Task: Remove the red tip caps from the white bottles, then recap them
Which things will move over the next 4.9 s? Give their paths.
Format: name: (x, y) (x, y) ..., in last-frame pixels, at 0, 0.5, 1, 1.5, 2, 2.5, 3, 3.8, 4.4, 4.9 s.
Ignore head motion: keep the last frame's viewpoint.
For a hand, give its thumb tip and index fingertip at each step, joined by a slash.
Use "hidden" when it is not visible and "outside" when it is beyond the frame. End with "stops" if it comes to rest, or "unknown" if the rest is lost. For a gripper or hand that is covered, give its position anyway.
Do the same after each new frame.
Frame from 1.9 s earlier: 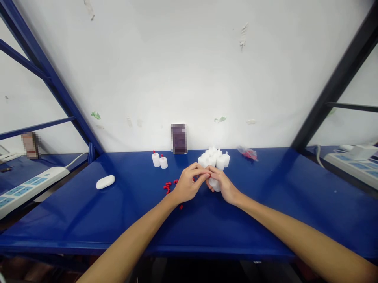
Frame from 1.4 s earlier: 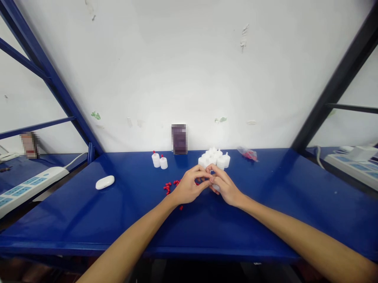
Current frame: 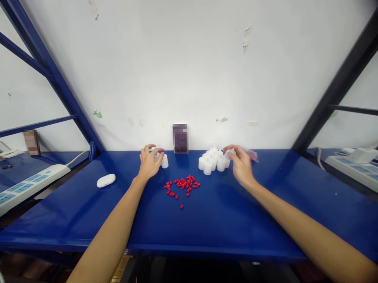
white plastic bottle stack: hidden hidden (227, 159) (232, 162) (221, 183) (223, 185) (215, 178) (216, 174) (216, 174) (215, 177)
small red tip cap: hidden hidden hidden hidden hidden (201, 183) (208, 196) (223, 198) hidden hidden
left hand: (162, 153)/(163, 151) (173, 158)/(176, 160) (193, 176)/(194, 175) (193, 176)/(195, 177) (200, 187)/(199, 182) (201, 184)/(203, 184) (203, 184)/(206, 184) (222, 200)/(223, 198) (207, 182)/(209, 182) (180, 160)/(178, 167)
right hand: (229, 154)/(226, 151) (230, 149)/(226, 148) (228, 150)/(225, 149) (232, 153)/(229, 154) (218, 181)/(216, 183) (218, 190)/(220, 190) (212, 179)/(209, 180) (213, 175)/(212, 178) (213, 175)/(212, 178) (211, 178)/(210, 180)

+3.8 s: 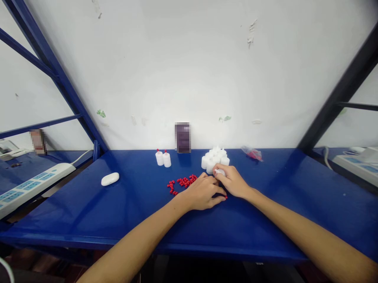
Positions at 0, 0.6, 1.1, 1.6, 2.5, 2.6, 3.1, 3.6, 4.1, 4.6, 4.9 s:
white plastic bottle stack: (220, 173) (220, 173) (218, 176) (217, 177) (213, 177) (214, 174) (216, 178) (215, 182) (214, 183) stops
small red tip cap: (226, 197) hidden hidden (144, 221) (202, 165) (206, 162) (211, 173) hidden hidden hidden hidden
left hand: (226, 199)/(226, 197) (210, 182)/(212, 181) (183, 159)/(181, 166) (159, 188)/(146, 199) (203, 168)/(200, 164) (206, 166)/(204, 162) (213, 176)/(214, 176) (215, 180)/(215, 183) (161, 170)/(156, 168) unknown
right hand: (217, 174)/(216, 178) (216, 174)/(215, 177) (215, 178)/(213, 179) (213, 179)/(212, 180) (209, 179)/(206, 177) (208, 176)/(205, 174) (210, 173)/(212, 183) (208, 177)/(210, 187) stops

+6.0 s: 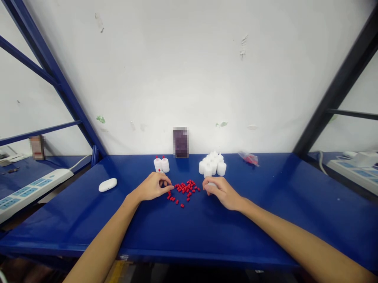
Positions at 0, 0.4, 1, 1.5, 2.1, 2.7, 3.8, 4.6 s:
left hand: (174, 186)/(172, 187) (174, 185)/(172, 187) (173, 187)/(173, 187) (176, 187)/(176, 188) (174, 179)/(172, 179) (214, 178)/(213, 177) (160, 164)/(157, 167) (165, 174)/(162, 176)
right hand: (204, 185)/(207, 192) (204, 185)/(206, 193) (204, 185)/(206, 193) (204, 184)/(206, 192) (206, 184)/(207, 192) (212, 174)/(211, 189) (209, 179)/(205, 182) (208, 183)/(207, 192)

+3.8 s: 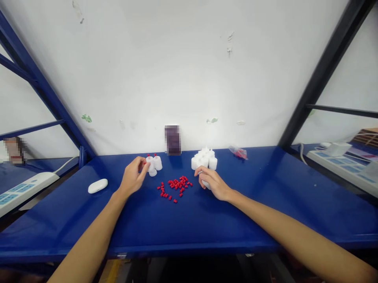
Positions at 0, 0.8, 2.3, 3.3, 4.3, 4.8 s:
left hand: (151, 163)/(149, 165) (157, 173)/(154, 174) (205, 180)/(205, 179) (149, 163)/(149, 162) (162, 183)/(165, 183) (195, 174)/(193, 171)
right hand: (201, 174)/(197, 177) (199, 178)/(198, 187) (201, 177)/(205, 188) (196, 179)/(196, 186) (208, 172)/(202, 175) (199, 178)/(196, 178)

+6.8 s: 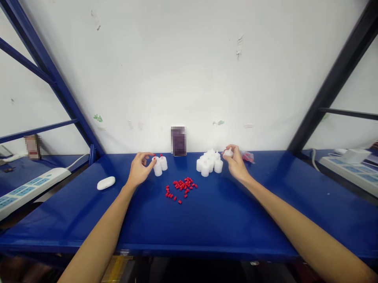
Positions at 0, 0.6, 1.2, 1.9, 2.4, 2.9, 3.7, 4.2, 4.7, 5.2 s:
white plastic bottle stack: (228, 154) (223, 159) (224, 166) (216, 185) (209, 189) (213, 186) (214, 186) (214, 187) (208, 184) (208, 186)
left hand: (154, 160)/(154, 156) (156, 162)/(157, 165) (178, 177)/(180, 179) (166, 188)/(171, 186) (177, 176)/(177, 175) (209, 180)/(208, 178) (210, 180)/(209, 178) (210, 183)/(212, 181) (172, 173)/(172, 172) (173, 178)/(176, 177)
right hand: (225, 157)/(227, 150) (220, 160)/(220, 154) (222, 162)/(222, 161) (214, 181)/(209, 181) (206, 187)/(202, 185) (208, 181)/(210, 190) (205, 174)/(212, 192) (205, 178)/(212, 191) (202, 179)/(201, 185) (204, 181)/(204, 189)

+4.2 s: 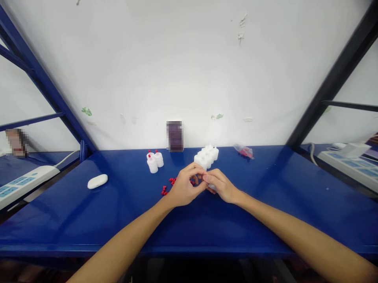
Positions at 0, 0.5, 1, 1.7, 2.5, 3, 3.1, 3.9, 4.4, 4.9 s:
white plastic bottle stack: (211, 185) (205, 181) (205, 184) (204, 184) (208, 184) (205, 184) stops
left hand: (208, 180)/(209, 178) (168, 169)/(167, 168) (168, 175)/(171, 174) (179, 176)/(179, 174) (208, 184)/(205, 183) (168, 159)/(169, 158) (164, 160)/(165, 160) (173, 174)/(174, 175) (176, 176)/(178, 180) (180, 174)/(180, 175)
right hand: (202, 175)/(209, 189) (200, 176)/(198, 182) (201, 178)/(201, 187) (198, 177)/(199, 187) (198, 179)/(202, 190) (199, 176)/(196, 179) (198, 177)/(195, 180) (200, 178)/(195, 184) (199, 178)/(195, 186) (197, 178)/(198, 189)

